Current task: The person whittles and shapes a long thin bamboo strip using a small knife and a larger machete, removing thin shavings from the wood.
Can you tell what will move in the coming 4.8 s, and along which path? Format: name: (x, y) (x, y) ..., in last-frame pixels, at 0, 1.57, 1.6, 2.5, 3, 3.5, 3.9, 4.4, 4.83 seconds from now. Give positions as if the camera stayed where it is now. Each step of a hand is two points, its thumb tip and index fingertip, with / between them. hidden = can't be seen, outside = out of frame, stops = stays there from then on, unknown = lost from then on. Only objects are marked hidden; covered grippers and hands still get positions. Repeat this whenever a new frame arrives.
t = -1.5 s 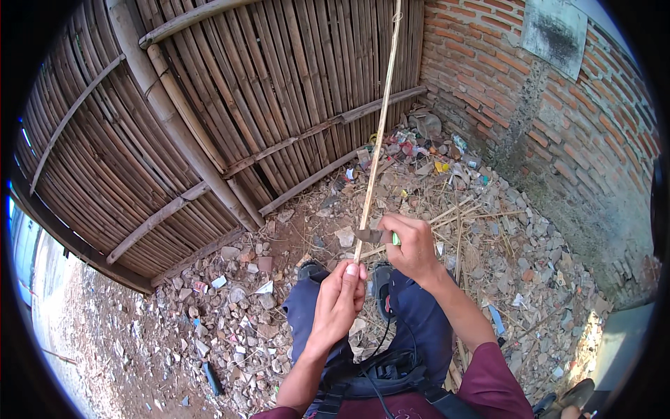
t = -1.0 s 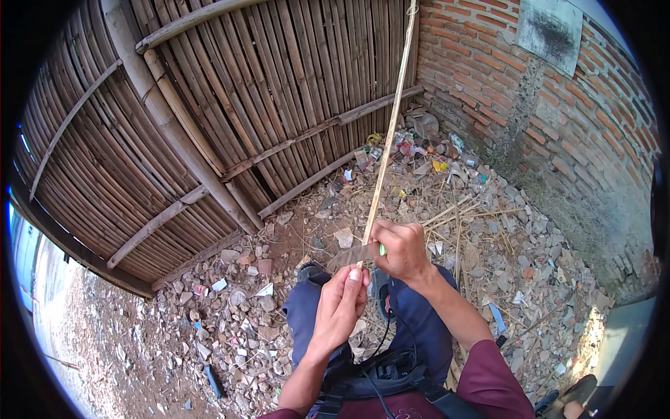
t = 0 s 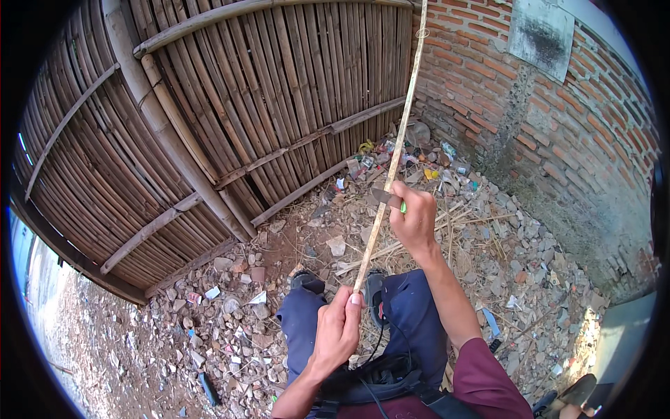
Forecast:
long thin bamboo strip: (398, 149) (385, 176) (385, 178) (391, 151) (412, 150) (400, 161) (390, 181) (377, 193) (356, 166)
small green-handled knife: (395, 201) (413, 190) (410, 193) (366, 255) (388, 235) (403, 190) (410, 151) (421, 185) (379, 235)
left hand: (357, 296)/(360, 306) (335, 321)/(347, 336) (336, 319)/(350, 333) (352, 294)/(356, 292) (358, 302)/(358, 298) (348, 315)/(347, 313) (337, 333)/(337, 332) (329, 337)/(337, 339) (332, 308)/(340, 308)
right hand: (396, 196)/(396, 199) (402, 190)/(383, 184) (397, 191)/(378, 187) (369, 250)/(368, 244) (387, 227)/(384, 223) (401, 186)/(395, 185) (407, 152)/(402, 149) (419, 181)/(416, 188) (383, 234)/(380, 239)

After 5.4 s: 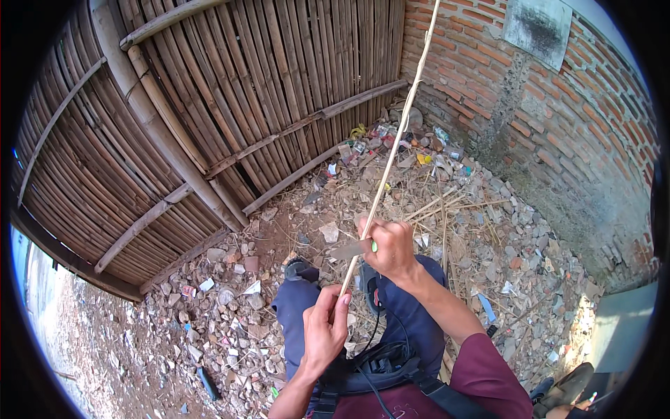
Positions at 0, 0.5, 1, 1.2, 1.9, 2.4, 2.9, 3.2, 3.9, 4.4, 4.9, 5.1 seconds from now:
long thin bamboo strip: (398, 140) (391, 146) (378, 140) (383, 160) (385, 149) (393, 142) (406, 160) (376, 144) (371, 142) (384, 148) (374, 165) (375, 160)
small green-handled knife: (363, 247) (374, 221) (375, 194) (393, 160) (367, 246) (373, 235) (427, 154) (374, 228) (362, 251) (399, 206) (395, 216) (394, 221)
left hand: (347, 295)/(346, 292) (344, 302)/(342, 298) (335, 305)/(333, 302) (336, 315)/(335, 312) (341, 302)/(353, 304) (345, 302)/(350, 302) (345, 320)/(349, 322) (341, 303)/(353, 312) (345, 298)/(357, 309) (350, 299)/(361, 310) (348, 278)/(358, 266) (348, 271)/(360, 264)
right hand: (364, 232)/(362, 229) (375, 209)/(378, 209) (378, 183)/(378, 186) (393, 160)/(390, 166) (370, 232)/(369, 234) (374, 223)/(375, 224) (417, 155)/(414, 153) (379, 218)/(376, 219) (362, 239)/(365, 237) (390, 201)/(373, 199) (366, 225)/(355, 218) (366, 227)/(353, 219)

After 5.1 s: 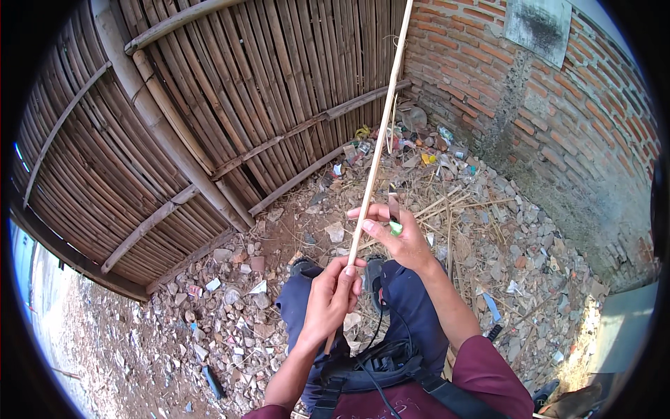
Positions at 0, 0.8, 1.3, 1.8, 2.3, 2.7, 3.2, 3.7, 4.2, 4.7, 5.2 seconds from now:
long thin bamboo strip: (376, 159) (404, 155) (403, 154) (394, 156) (407, 180) (364, 167) (390, 159) (380, 160) (382, 166) (375, 163) (380, 166)
small green-handled knife: (395, 218) (375, 254) (380, 241) (384, 216) (438, 162) (365, 250) (370, 243) (365, 262) (380, 221) (361, 268) (381, 218)
left hand: (351, 267)/(362, 261) (368, 275)/(367, 267) (364, 283)/(364, 275) (353, 293)/(353, 278) (342, 320)/(347, 311) (338, 292)/(350, 290) (349, 296)/(361, 294) (347, 294)/(366, 299) (344, 302)/(361, 309) (348, 294)/(363, 306) (349, 301)/(359, 313)
right hand: (367, 225)/(355, 216) (375, 243)/(377, 240) (378, 227)/(380, 227) (384, 206)/(385, 206) (430, 162)/(422, 170) (372, 236)/(371, 236) (372, 232)/(373, 229) (366, 246)/(368, 244) (379, 208)/(380, 211) (363, 250)/(364, 250) (383, 208)/(386, 211)

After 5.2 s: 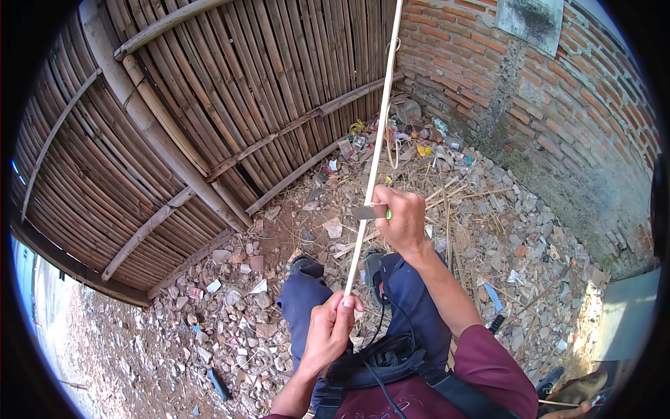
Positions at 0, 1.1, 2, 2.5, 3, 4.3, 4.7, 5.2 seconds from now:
long thin bamboo strip: (376, 159) (382, 149) (341, 125) (336, 143) (344, 156) (362, 148) (363, 150) (361, 155)
small green-handled knife: (378, 212) (410, 178) (337, 189) (323, 217) (353, 179) (359, 207) stops
left hand: (349, 298)/(360, 309) (341, 305)/(337, 308) (320, 227)/(331, 232) (318, 245)/(326, 248) (322, 260)/(327, 265) (336, 270)/(340, 270) (337, 272)/(338, 271) (333, 277)/(334, 277)
right hand: (380, 202)/(383, 205) (377, 190)/(369, 186) (343, 199)/(349, 183) (338, 228)/(333, 218) (355, 193)/(354, 188) (362, 201)/(363, 202) (359, 202)/(358, 199) (361, 195)/(361, 195)

